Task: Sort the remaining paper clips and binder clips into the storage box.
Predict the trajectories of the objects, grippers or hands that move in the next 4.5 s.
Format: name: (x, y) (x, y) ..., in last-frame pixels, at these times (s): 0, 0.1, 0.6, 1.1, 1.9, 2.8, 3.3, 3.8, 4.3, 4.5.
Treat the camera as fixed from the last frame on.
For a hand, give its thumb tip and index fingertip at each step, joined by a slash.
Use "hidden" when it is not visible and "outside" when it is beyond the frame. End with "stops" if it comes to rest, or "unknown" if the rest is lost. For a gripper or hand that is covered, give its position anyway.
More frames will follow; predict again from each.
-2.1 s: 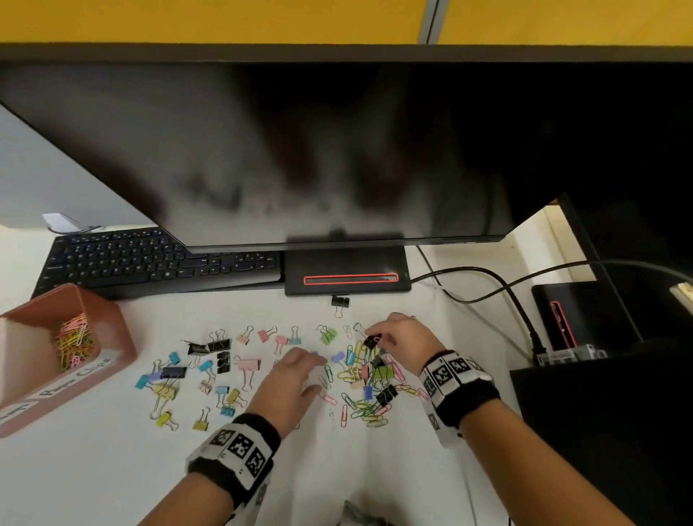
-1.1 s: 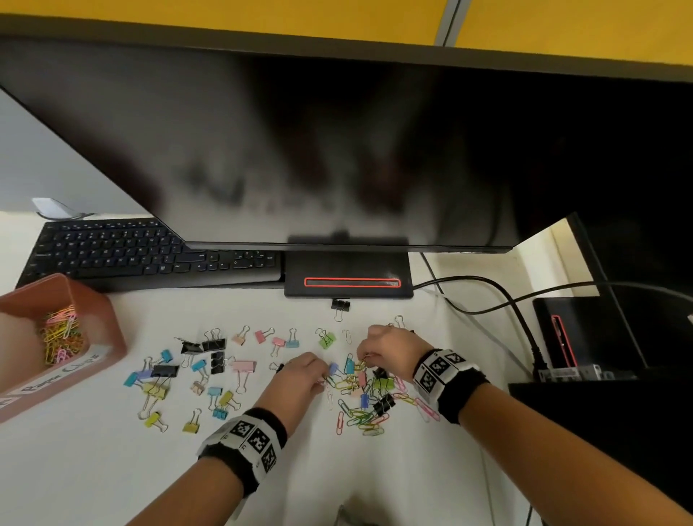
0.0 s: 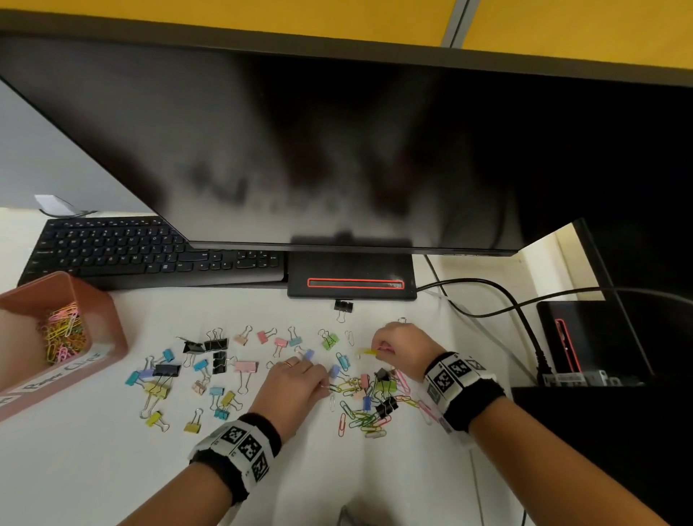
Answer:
bunch of yellow and pink paper clips: (375, 351) (369, 338) (349, 341) (364, 345) (379, 340) (28, 321) hidden hidden hidden hidden
left hand: (327, 402)/(321, 394) (333, 411)/(332, 396) (329, 408)/(326, 403) (315, 421)/(318, 409) (314, 385)/(323, 381) (10, 324)/(14, 332) (122, 387)/(136, 380) (285, 441)/(298, 415) (333, 379)/(353, 353) (335, 372)/(357, 354)
right hand: (377, 350)/(373, 347) (373, 338)/(368, 335) (357, 338)/(352, 335) (373, 346)/(368, 342) (381, 343)/(375, 338) (41, 328)/(36, 321) (229, 364)/(225, 354) (361, 407)/(364, 370) (371, 424)/(366, 382) (364, 402)/(357, 364)

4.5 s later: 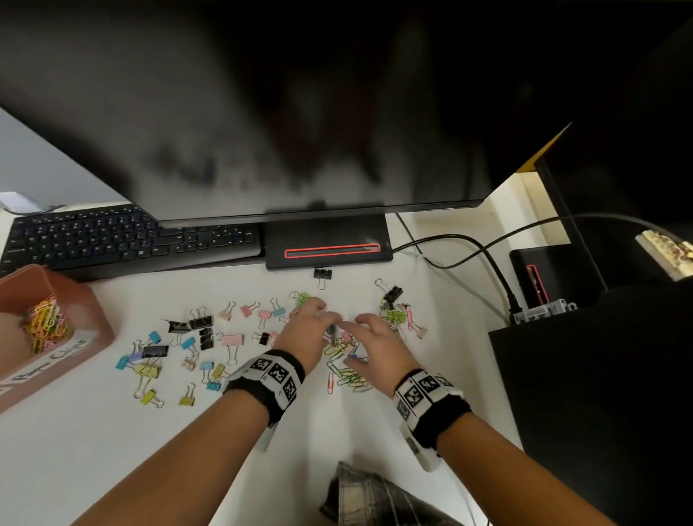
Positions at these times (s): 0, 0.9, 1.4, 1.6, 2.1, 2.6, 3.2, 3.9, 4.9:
small bunch of pink paper clips: hidden hidden hidden hidden hidden (426, 310) (417, 298) (397, 281) (387, 292)
small bunch of yellow-green paper clips: hidden hidden (329, 352) (329, 352) (329, 352) (334, 354) (331, 359) (331, 360) (338, 369)
left hand: (320, 336)/(339, 317) (318, 334)/(323, 319) (316, 336)/(315, 311) (319, 327)/(320, 314) (318, 326)/(317, 327) (325, 362)/(323, 364) (324, 356)/(327, 357) (323, 357)/(328, 356) (330, 364)/(332, 359)
right hand: (348, 359)/(340, 325) (352, 353)/(340, 338) (360, 350)/(359, 349) (376, 349)/(373, 344) (404, 331)/(408, 328) (421, 321)/(427, 308) (415, 301)/(420, 300) (392, 287)/(399, 288) (385, 295)/(384, 292)

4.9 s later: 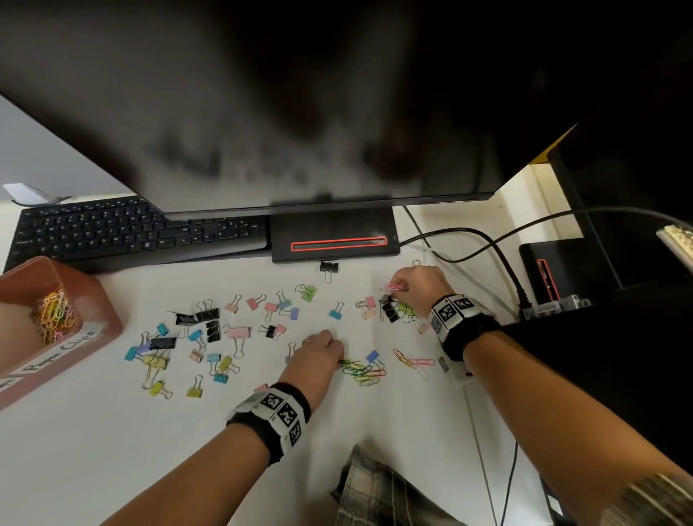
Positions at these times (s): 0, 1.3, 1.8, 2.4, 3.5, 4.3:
bunch of pink and yellow paper clips: (414, 361) (414, 361) (414, 361) (402, 364) (387, 366) (362, 377)
bunch of green paper clips: hidden hidden (360, 372) (360, 372) (348, 365) (328, 364)
left hand: (336, 357)/(339, 353) (76, 352)/(86, 340) (318, 397)/(315, 365) (333, 367)/(339, 361) (341, 369)/(343, 365) (324, 371)/(324, 358)
right hand: (392, 289)/(391, 286) (142, 324)/(144, 315) (413, 382)/(427, 344) (403, 368)/(402, 365) (392, 370)/(390, 364) (367, 376)/(367, 375)

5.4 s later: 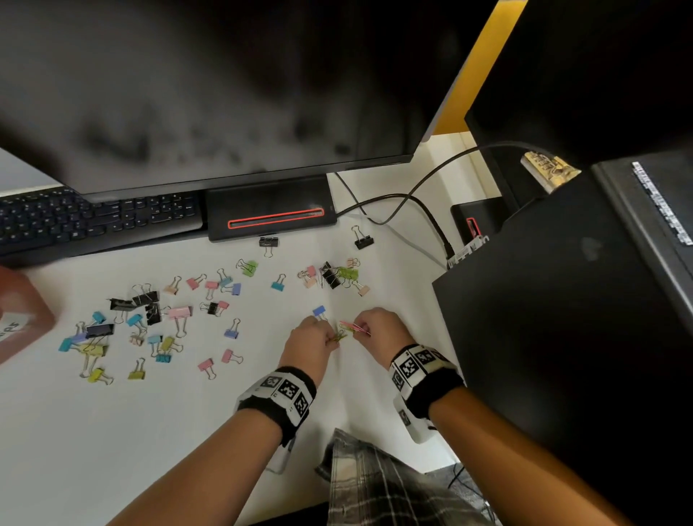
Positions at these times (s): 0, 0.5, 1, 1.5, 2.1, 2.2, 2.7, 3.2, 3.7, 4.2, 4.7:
bunch of pink and yellow paper clips: (354, 328) (346, 323) (310, 329) (287, 327) (321, 330) (318, 330) (264, 323) outside hidden hidden hidden
bunch of green paper clips: (338, 336) (321, 339) (245, 330) (245, 358) (276, 356) (276, 357) (175, 341) outside hidden hidden hidden
wide black binder clip: (100, 330) (100, 330) (100, 330) (100, 330) (100, 330) (100, 330) (100, 330) (100, 330) (100, 330) (105, 332) (96, 345)
bunch of black binder clips: (141, 300) (141, 300) (141, 300) (141, 300) (141, 300) (141, 300) (141, 300) (141, 300) (141, 300) (141, 317) (159, 305)
left hand: (336, 342)/(333, 337) (301, 364)/(312, 350) (243, 339)/(242, 339) (237, 365)/(231, 364) (252, 365)/(266, 359) (248, 371)/(266, 360) (177, 347)/(170, 353) outside outside (90, 351)/(101, 334) (80, 356)/(76, 350)
right hand: (356, 331)/(357, 331) (350, 326)/(350, 328) (312, 331)/(312, 333) (286, 334)/(287, 332) (321, 335)/(322, 335) (320, 335)/(319, 333) (264, 327)/(265, 324) outside (76, 329)/(80, 296) (114, 330)/(119, 315) (122, 316)/(127, 303)

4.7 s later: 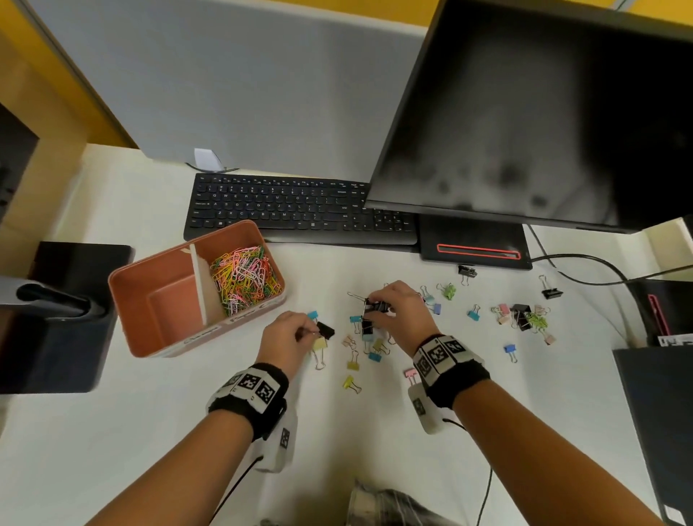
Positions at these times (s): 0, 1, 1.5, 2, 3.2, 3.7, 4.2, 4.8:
bunch of black binder clips: (376, 307) (244, 302) (165, 299) (165, 299) hidden hidden hidden hidden
yellow binder clip: (353, 364) (353, 364) (353, 364) (335, 344) hidden hidden hidden hidden
yellow binder clip: (351, 384) (351, 384) (351, 384) (351, 384) (351, 384) (351, 384) (342, 366) (330, 360)
teal binder clip: hidden (280, 346) (299, 339) (313, 333) (152, 294) hidden hidden hidden
left hand: (314, 336)/(319, 332) (189, 318)/(197, 300) (303, 346)/(315, 305) (313, 346)/(322, 329) (130, 299)/(137, 277) (351, 393)/(346, 342) (339, 369)/(340, 363) (333, 368)/(338, 353)
right hand: (367, 312)/(367, 301) (256, 316)/(258, 286) (349, 354)/(341, 319) (341, 338)/(336, 335) (174, 313)/(170, 296) (371, 379)/(374, 337) (360, 362)/(357, 352) (368, 351)/(359, 345)

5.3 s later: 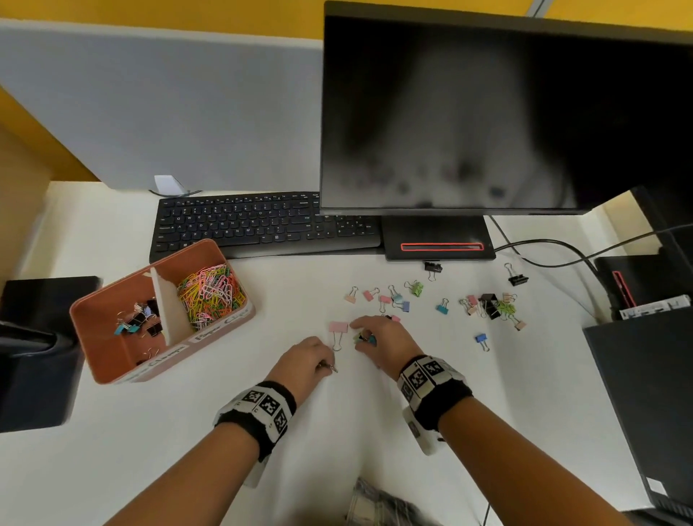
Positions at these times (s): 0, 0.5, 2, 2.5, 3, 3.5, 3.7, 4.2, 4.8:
large pink binder clip: (338, 328) (336, 333) (147, 307) (147, 307) (147, 307) (147, 307) (147, 307) (147, 307) hidden
small black binder clip: (387, 321) (387, 321) (387, 321) (387, 321) (387, 321) (387, 321) (386, 326) (300, 333) hidden
small pink binder clip: (368, 295) (368, 295) (368, 295) (368, 295) (368, 295) (367, 297) (359, 301) (223, 322) hidden
left hand: (329, 371)/(332, 369) (338, 326)/(337, 324) (383, 366)/(388, 355) (355, 310)/(355, 285) (352, 308)/(355, 300) (368, 299)/(369, 293) (359, 305)/(361, 300) (239, 327)/(235, 320) (170, 280)/(185, 279)
right hand: (358, 340)/(351, 325) (363, 339)/(357, 327) (402, 374)/(398, 363) (407, 349)/(397, 333) (405, 341)/(396, 323) (388, 328)/(385, 319) (389, 331)/(385, 323) (305, 339)/(299, 331) (252, 330)/(250, 315)

